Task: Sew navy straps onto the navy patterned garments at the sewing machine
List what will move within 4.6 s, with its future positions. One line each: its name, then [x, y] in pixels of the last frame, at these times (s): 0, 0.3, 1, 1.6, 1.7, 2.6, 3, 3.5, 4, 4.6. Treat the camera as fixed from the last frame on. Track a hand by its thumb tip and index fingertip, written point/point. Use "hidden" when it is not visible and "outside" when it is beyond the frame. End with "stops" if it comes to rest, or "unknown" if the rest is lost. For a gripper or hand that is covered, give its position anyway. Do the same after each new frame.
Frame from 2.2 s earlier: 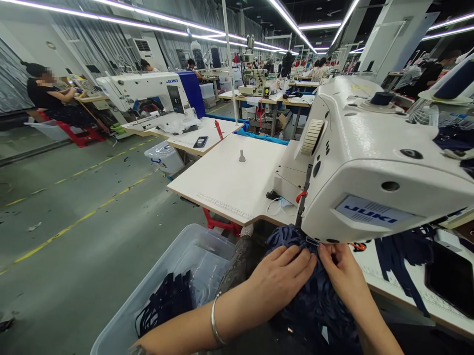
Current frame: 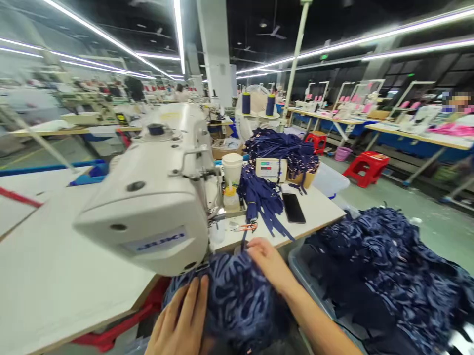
navy patterned garment: [233, 296] outside [237, 327] [218, 350] [215, 352] [214, 351] [214, 354] [215, 353] [216, 352] [221, 338]
navy strap: hidden hidden [265, 225] [227, 252] [222, 254] [224, 256] [223, 259] stops
right hand: [247, 252]/[246, 252] [233, 331]/[226, 337] [259, 212]/[262, 217] [227, 257]/[226, 262] [223, 255]/[223, 263] [217, 274]/[218, 269] [213, 274]/[217, 268] [210, 275]/[214, 269] [208, 274]/[213, 269] [208, 259]/[208, 256]

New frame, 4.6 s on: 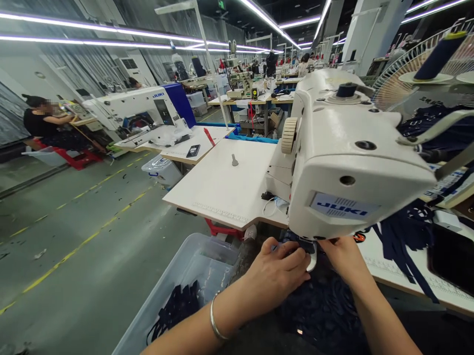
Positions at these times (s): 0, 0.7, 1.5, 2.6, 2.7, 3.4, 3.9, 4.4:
navy patterned garment: [320, 304] [319, 305] [316, 303] [318, 308] [318, 307] [315, 306] [312, 317] [328, 327]
navy strap: [333, 240] hidden hidden hidden hidden hidden [327, 247] [331, 267]
left hand: [309, 275]/[312, 259] [316, 272]/[311, 251] [317, 278]/[304, 252] [317, 276]/[310, 250] [317, 276]/[310, 250] [314, 275]/[305, 248] [313, 274]/[312, 250] [326, 335]/[302, 338]
right hand: [313, 231]/[311, 229] [303, 227]/[301, 227] [304, 222]/[300, 214] [312, 229]/[304, 225] [311, 228]/[304, 224] [313, 229]/[309, 222] [315, 281]/[311, 272] [337, 309]/[330, 317]

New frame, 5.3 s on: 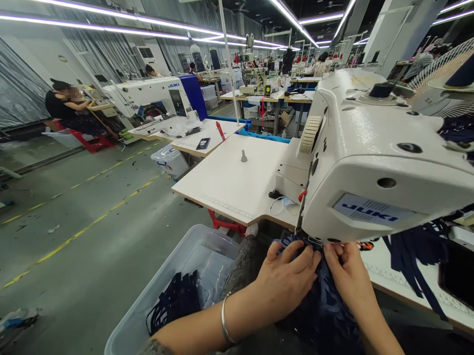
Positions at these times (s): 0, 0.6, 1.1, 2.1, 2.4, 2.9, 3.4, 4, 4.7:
navy patterned garment: [322, 301] [322, 301] [332, 300] [315, 299] [316, 303] [319, 304] [318, 307] [317, 302] [312, 303]
left hand: [313, 274]/[321, 256] [317, 269]/[320, 251] [321, 272]/[316, 248] [257, 245]/[268, 225] [292, 267]/[310, 259] [294, 268]/[311, 261] [295, 266]/[313, 255] [296, 263]/[312, 253] [295, 264]/[308, 252]
right hand: [325, 244]/[329, 247] [325, 242]/[328, 243] [358, 271]/[358, 268] [346, 257]/[346, 251] [323, 252]/[327, 245] [324, 253]/[318, 245] [324, 250]/[314, 239] [323, 248]/[315, 246] [322, 248]/[314, 241]

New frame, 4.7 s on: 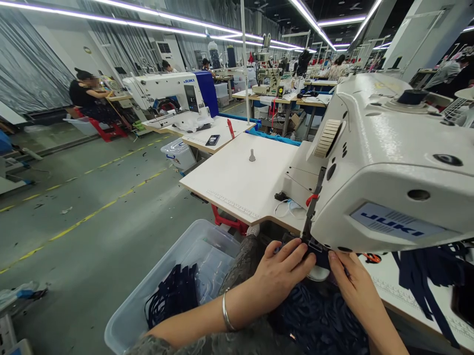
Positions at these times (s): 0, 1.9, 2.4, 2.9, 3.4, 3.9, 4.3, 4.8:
navy patterned garment: [315, 311] hidden hidden [302, 333] [302, 336] [305, 337] [310, 339] [319, 339]
navy strap: hidden [213, 267] [216, 237] [305, 271] [310, 274] [309, 274] [307, 276] [324, 285]
left hand: [299, 268]/[313, 258] [179, 247]/[174, 251] [174, 221]/[176, 222] [292, 265]/[290, 270] [304, 286]/[307, 277] [304, 278]/[300, 286] [306, 292]/[304, 292] [318, 301]/[310, 298]

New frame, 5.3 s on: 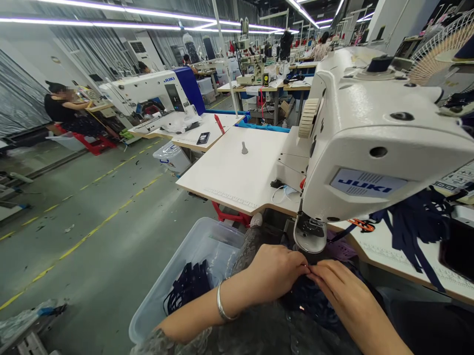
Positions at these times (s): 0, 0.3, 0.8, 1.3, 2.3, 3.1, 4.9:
navy patterned garment: [315, 301] [309, 287] [328, 292] [322, 296] [312, 283] [325, 280] [302, 244]
navy strap: [310, 265] [300, 255] [306, 263] [329, 281] [330, 239] [319, 229] hidden
left hand: [306, 269]/[300, 272] [293, 253]/[289, 254] [310, 277]/[309, 277] [315, 280]/[313, 277] [309, 239]/[308, 235] [317, 253]/[318, 237] [319, 266]/[312, 239]
right hand: [314, 277]/[308, 275] [311, 265]/[308, 267] [311, 271]/[301, 265] [319, 280]/[322, 280] [319, 238]/[315, 232] [322, 219]/[319, 220] unknown

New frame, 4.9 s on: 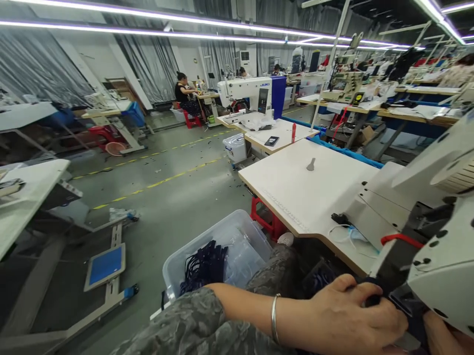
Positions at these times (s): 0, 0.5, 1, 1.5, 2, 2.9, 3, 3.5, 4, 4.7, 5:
navy patterned garment: [381, 316] [361, 330] [354, 346] [336, 341] [326, 333] [351, 341] [353, 338] outside outside outside outside
left hand: outside/[401, 321] [334, 316]/[319, 261] [289, 252]/[292, 243] [277, 274]/[285, 254] [288, 272]/[297, 268] [334, 255]/[334, 277] [357, 282]/[350, 311] outside [404, 338]/[374, 327] [382, 332]/[402, 319] [381, 331]/[402, 317]

